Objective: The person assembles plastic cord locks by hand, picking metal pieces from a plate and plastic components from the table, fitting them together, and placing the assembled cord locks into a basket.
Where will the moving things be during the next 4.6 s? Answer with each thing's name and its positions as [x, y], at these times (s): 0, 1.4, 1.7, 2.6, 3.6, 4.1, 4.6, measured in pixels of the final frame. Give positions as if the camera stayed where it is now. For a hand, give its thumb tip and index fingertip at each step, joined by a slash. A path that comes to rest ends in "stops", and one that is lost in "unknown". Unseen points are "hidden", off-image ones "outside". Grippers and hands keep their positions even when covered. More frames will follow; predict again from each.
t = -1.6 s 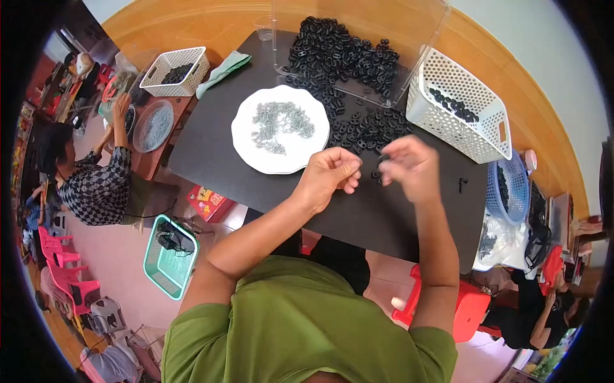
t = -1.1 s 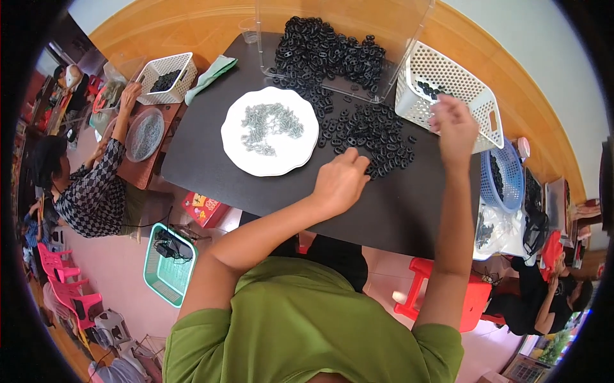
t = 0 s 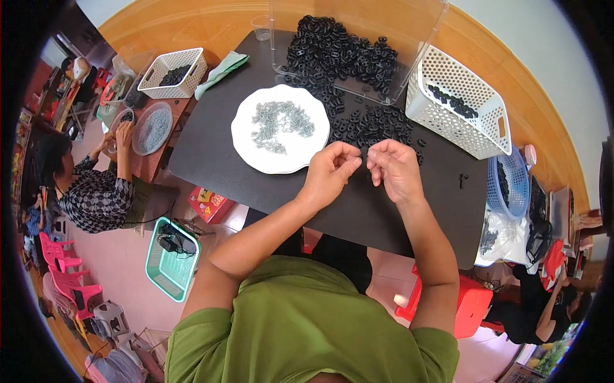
small black cord lock plunger: [367, 157] [365, 148] [364, 148] [361, 148] stops
left hand: [357, 161]/[357, 156] [296, 131]/[293, 132] [297, 130]/[292, 130] [292, 128]/[291, 124] [287, 125]/[279, 121] [289, 127]/[288, 126] [290, 130]/[288, 127]
right hand: [372, 152]/[371, 153] [369, 144]/[367, 147] [367, 146]/[365, 148] [365, 145]/[364, 148] stops

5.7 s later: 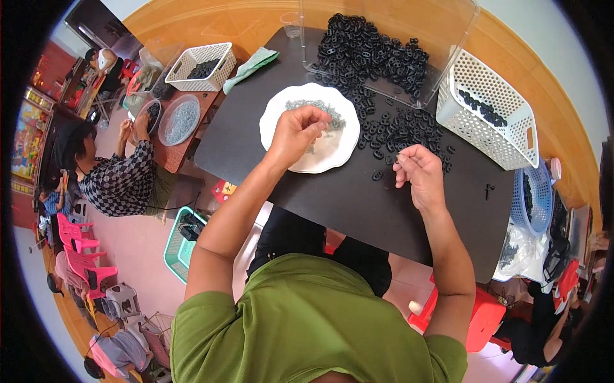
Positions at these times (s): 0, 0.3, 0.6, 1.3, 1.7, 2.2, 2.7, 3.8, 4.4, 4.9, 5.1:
small black cord lock plunger: hidden hidden [397, 157] [397, 156] [396, 156] [391, 158] [390, 160] [391, 159] [414, 144] [405, 149] [404, 151]
small metal spring: [327, 124] [323, 122] [324, 124] [318, 122] [323, 124] [385, 158] [388, 159] [390, 158] [410, 141] [401, 148] [400, 149]
left hand: [324, 126]/[326, 121] [321, 124]/[323, 115] [321, 126]/[322, 119] [314, 125]/[315, 122] [320, 128]/[320, 128] [379, 155]/[382, 154] [381, 155]/[385, 156] [387, 156]/[389, 158] [380, 182]/[379, 169] [377, 177]/[374, 171] [374, 182]/[375, 173]

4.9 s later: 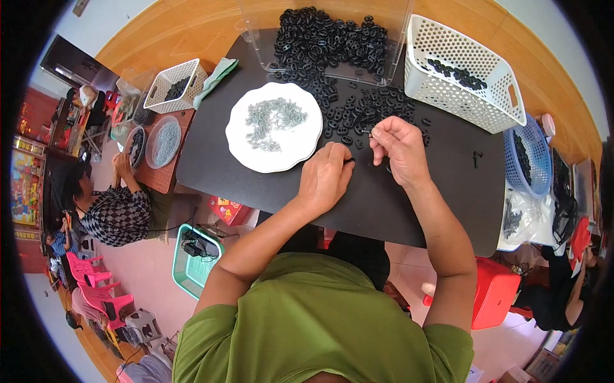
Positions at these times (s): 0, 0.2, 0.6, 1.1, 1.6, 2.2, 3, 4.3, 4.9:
small black cord lock plunger: [370, 133] [370, 135] [357, 153] [360, 151] [358, 154] [356, 154] [360, 166] hidden hidden
small metal spring: [366, 132] [365, 134] [352, 151] [356, 151] [356, 154] hidden hidden hidden hidden
left hand: [349, 166]/[344, 161] [347, 172]/[346, 163] [347, 166]/[344, 149] [343, 153]/[340, 138] [345, 155]/[343, 140] [345, 154]/[346, 154] [351, 160]/[346, 165] [353, 200]/[351, 198] [355, 195]/[351, 194]
right hand: [375, 129]/[375, 135] [374, 132]/[374, 137] [362, 150]/[363, 153] [364, 148]/[365, 151] [362, 152]/[364, 155] [360, 152]/[362, 155] [364, 161]/[352, 154] [490, 67]/[490, 56] [352, 147]/[361, 141]

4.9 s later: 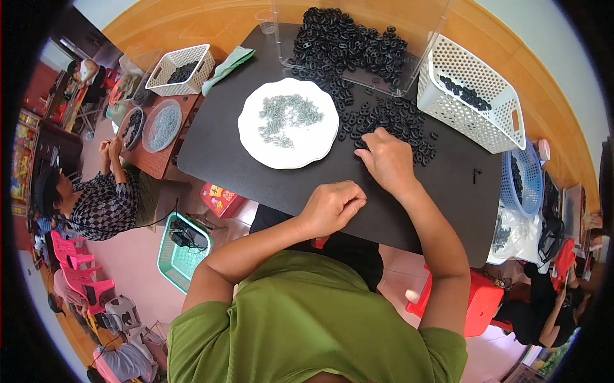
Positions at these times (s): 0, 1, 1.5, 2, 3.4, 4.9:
small metal spring: hidden hidden hidden [302, 128] [364, 158] [376, 148]
left hand: [362, 202]/[358, 200] [352, 177]/[352, 172] [347, 178]/[347, 166] [296, 131]/[295, 129] [361, 160]/[362, 160] [348, 167]/[350, 158]
right hand: [361, 154]/[371, 149] [385, 153]/[383, 145] [373, 158]/[377, 154] [378, 158]/[379, 153] [371, 158]/[368, 148] [386, 148]/[382, 140]

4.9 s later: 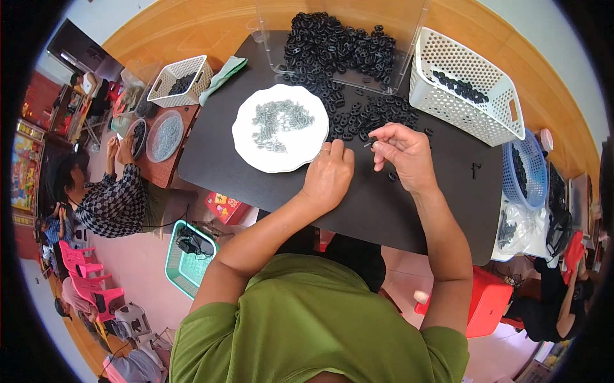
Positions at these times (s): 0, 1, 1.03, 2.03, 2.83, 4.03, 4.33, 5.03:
small black cord lock plunger: [371, 142] [369, 146] [369, 146] [365, 149] [366, 152] [358, 155] stops
left hand: [343, 166]/[344, 157] [355, 156]/[357, 152] [354, 155]/[356, 151] [351, 152]/[352, 148] [350, 154]/[354, 148] [350, 159]/[357, 150] [349, 159]/[355, 154] [356, 159]/[364, 149]
right hand: [376, 144]/[371, 136] [374, 146]/[371, 139] [374, 146]/[371, 140] [371, 151]/[368, 145] [366, 156]/[366, 151] [361, 161]/[360, 150] [357, 162]/[352, 147] [360, 155]/[361, 155]

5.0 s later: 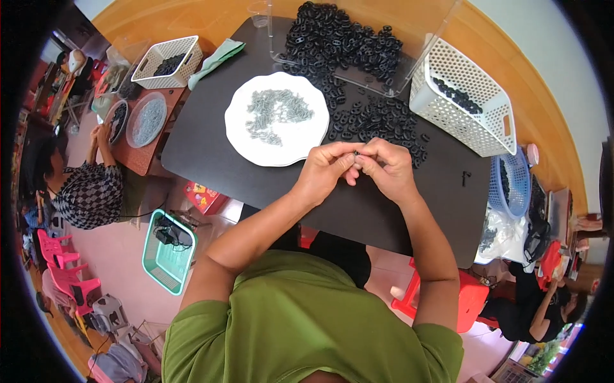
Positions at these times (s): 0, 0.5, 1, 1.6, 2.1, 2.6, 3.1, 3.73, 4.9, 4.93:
black oval cord lock housing: [356, 154] [489, 89] hidden hidden hidden hidden hidden hidden hidden hidden
small black cord lock plunger: [358, 154] [491, 89] hidden hidden hidden hidden hidden hidden hidden hidden
handful of black plastic parts: hidden [381, 67] [380, 63] [370, 83] [394, 125] hidden hidden hidden hidden hidden
small black cord lock plunger: hidden hidden hidden hidden hidden hidden hidden [358, 142] [370, 131] [371, 131]
left hand: [356, 160]/[365, 151] [372, 193]/[376, 186] [372, 190]/[374, 186] [373, 189]/[374, 186] [374, 192]/[372, 189] [374, 195]/[372, 191] [376, 195]/[371, 191] [375, 187]/[374, 184] [298, 123]/[297, 123] [294, 123]/[294, 122]
right hand: [360, 157]/[362, 157] [493, 92]/[493, 89] [372, 78]/[372, 72] [363, 95]/[368, 83] [403, 133]/[400, 128] [358, 148]/[362, 145] [357, 151]/[362, 146] [362, 137]/[364, 137] [369, 137]/[370, 138] [370, 136]/[371, 137]

